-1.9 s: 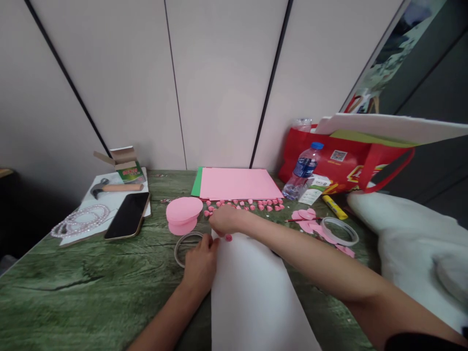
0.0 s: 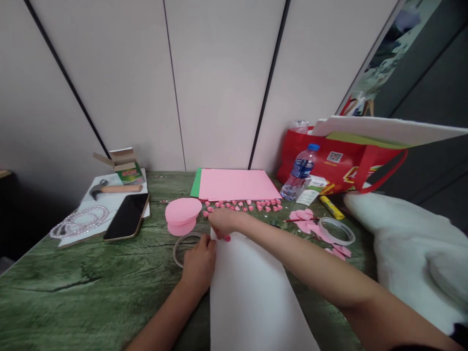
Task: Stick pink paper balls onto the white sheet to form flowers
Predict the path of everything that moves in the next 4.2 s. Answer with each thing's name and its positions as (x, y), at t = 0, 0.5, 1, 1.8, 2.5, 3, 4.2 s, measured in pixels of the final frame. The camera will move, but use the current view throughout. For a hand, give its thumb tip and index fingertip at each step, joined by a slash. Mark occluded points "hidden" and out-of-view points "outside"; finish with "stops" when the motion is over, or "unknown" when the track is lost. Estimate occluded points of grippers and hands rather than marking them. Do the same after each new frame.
pink paper ball: hidden hidden hidden hidden (206, 215) (213, 220) (214, 228)
left hand: (208, 250)/(214, 246) (209, 250)/(213, 246) (209, 250)/(214, 245) (209, 251)/(213, 246) (208, 252)/(214, 248) (203, 229)/(210, 232) (211, 228)/(211, 242)
right hand: (225, 238)/(215, 229) (228, 238)/(217, 231) (227, 238)/(218, 237) (238, 240)/(237, 241) (206, 219)/(203, 216) (211, 225)/(208, 220) (212, 232)/(209, 233)

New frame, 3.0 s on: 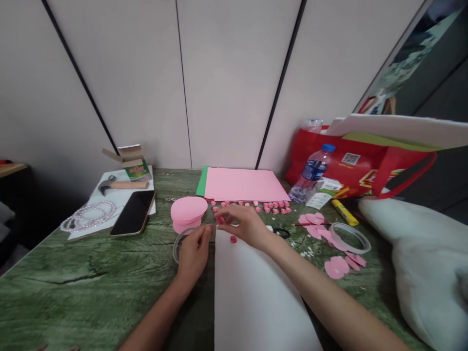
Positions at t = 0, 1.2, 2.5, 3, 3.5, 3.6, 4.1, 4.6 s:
roll of white tape: (186, 246) (186, 246) (186, 246) (186, 246) (186, 246) (186, 246) (186, 246) (198, 232)
pink paper ball: (220, 220) (221, 229) (227, 233) stops
left hand: (209, 229)/(215, 232) (217, 228)/(217, 242) (220, 248)/(224, 236) (220, 248)/(225, 239) (220, 248)/(224, 237) (220, 248)/(225, 237) (221, 248)/(226, 239) (207, 230)/(194, 216)
right hand: (218, 226)/(215, 220) (218, 233)/(216, 234) (231, 239)/(226, 241) (229, 237)/(225, 239) (227, 235)/(224, 235) (227, 235)/(224, 235) (228, 235)/(224, 235) (284, 244)/(270, 236)

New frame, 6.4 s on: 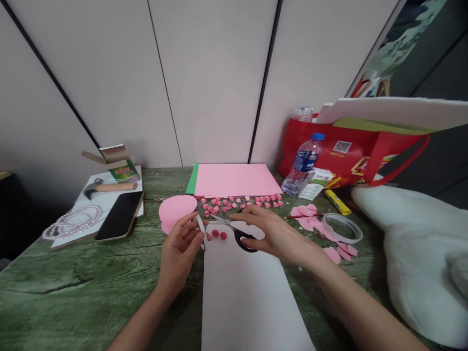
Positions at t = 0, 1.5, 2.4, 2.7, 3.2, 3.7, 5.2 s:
roll of white tape: (201, 232) (218, 249) (216, 244) (215, 244) (213, 244) (211, 239) (187, 245)
black-handled scissors: (235, 230) (246, 235) (248, 242) (245, 243) (241, 236) (243, 235) (263, 228)
left hand: (205, 232)/(198, 214) (222, 256)/(224, 232) (221, 254)/(213, 217) (220, 250)/(210, 215) (218, 246)/(206, 212) (215, 244)/(200, 209) (201, 250)/(198, 213)
right hand: (243, 240)/(229, 218) (255, 241)/(232, 233) (249, 262)/(237, 233) (247, 259)/(232, 236) (252, 239)/(229, 227) (248, 244)/(234, 225) (281, 238)/(262, 225)

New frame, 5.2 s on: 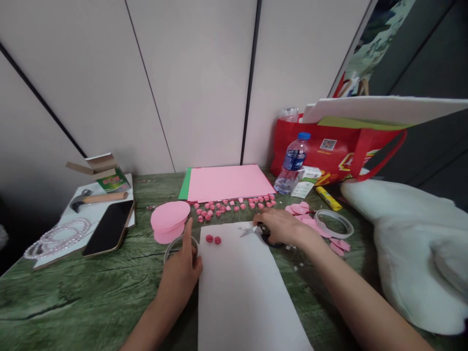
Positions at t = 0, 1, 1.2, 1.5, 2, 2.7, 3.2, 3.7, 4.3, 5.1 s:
left hand: (195, 258)/(191, 219) (206, 259)/(205, 227) (206, 259)/(205, 227) (205, 261)/(205, 229) (204, 262)/(204, 229) (204, 262)/(202, 229) (204, 262)/(202, 228) (204, 261)/(202, 229) (205, 260)/(205, 229) (193, 239)/(214, 229)
right hand: (275, 239)/(256, 227) (248, 228)/(247, 231) (244, 224)/(245, 229) (236, 222)/(237, 226) (222, 231)/(220, 237) (220, 232)/(217, 240) (218, 235)/(218, 238) (217, 235)/(216, 239) (218, 239)/(218, 231) (213, 239)/(211, 238)

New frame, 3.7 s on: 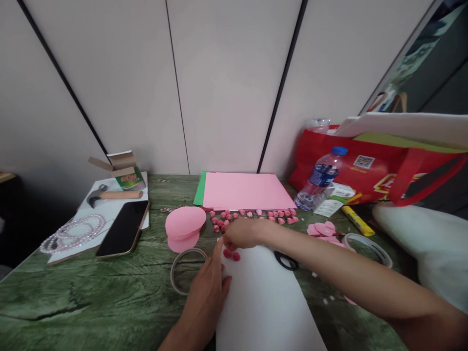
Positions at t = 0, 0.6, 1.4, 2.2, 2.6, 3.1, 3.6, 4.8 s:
left hand: (221, 276)/(222, 240) (222, 276)/(225, 241) (221, 257)/(239, 244) (244, 287)/(245, 292) (243, 285)/(247, 290) (242, 281)/(247, 285) stops
right hand: (236, 248)/(234, 252) (236, 252)/(236, 243) (246, 261)/(238, 255) (246, 250)/(245, 256) (249, 246)/(250, 253) (243, 241)/(245, 248) (237, 248)/(240, 253) (236, 249)/(240, 251)

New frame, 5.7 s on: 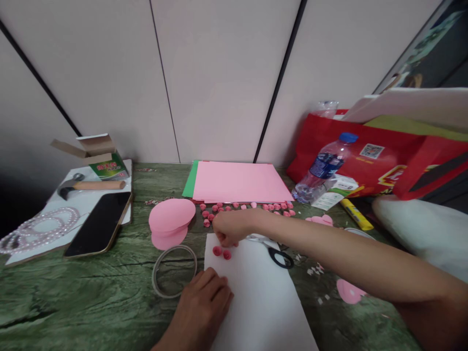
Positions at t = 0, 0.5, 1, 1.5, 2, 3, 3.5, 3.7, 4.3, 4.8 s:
right hand: (228, 246)/(233, 250) (226, 247)/(233, 249) (226, 248)/(232, 250) (227, 249)/(232, 251) (224, 258)/(226, 248) outside (242, 258)/(236, 257) (243, 261)/(235, 262) (242, 256)/(231, 249) (243, 255)/(233, 252)

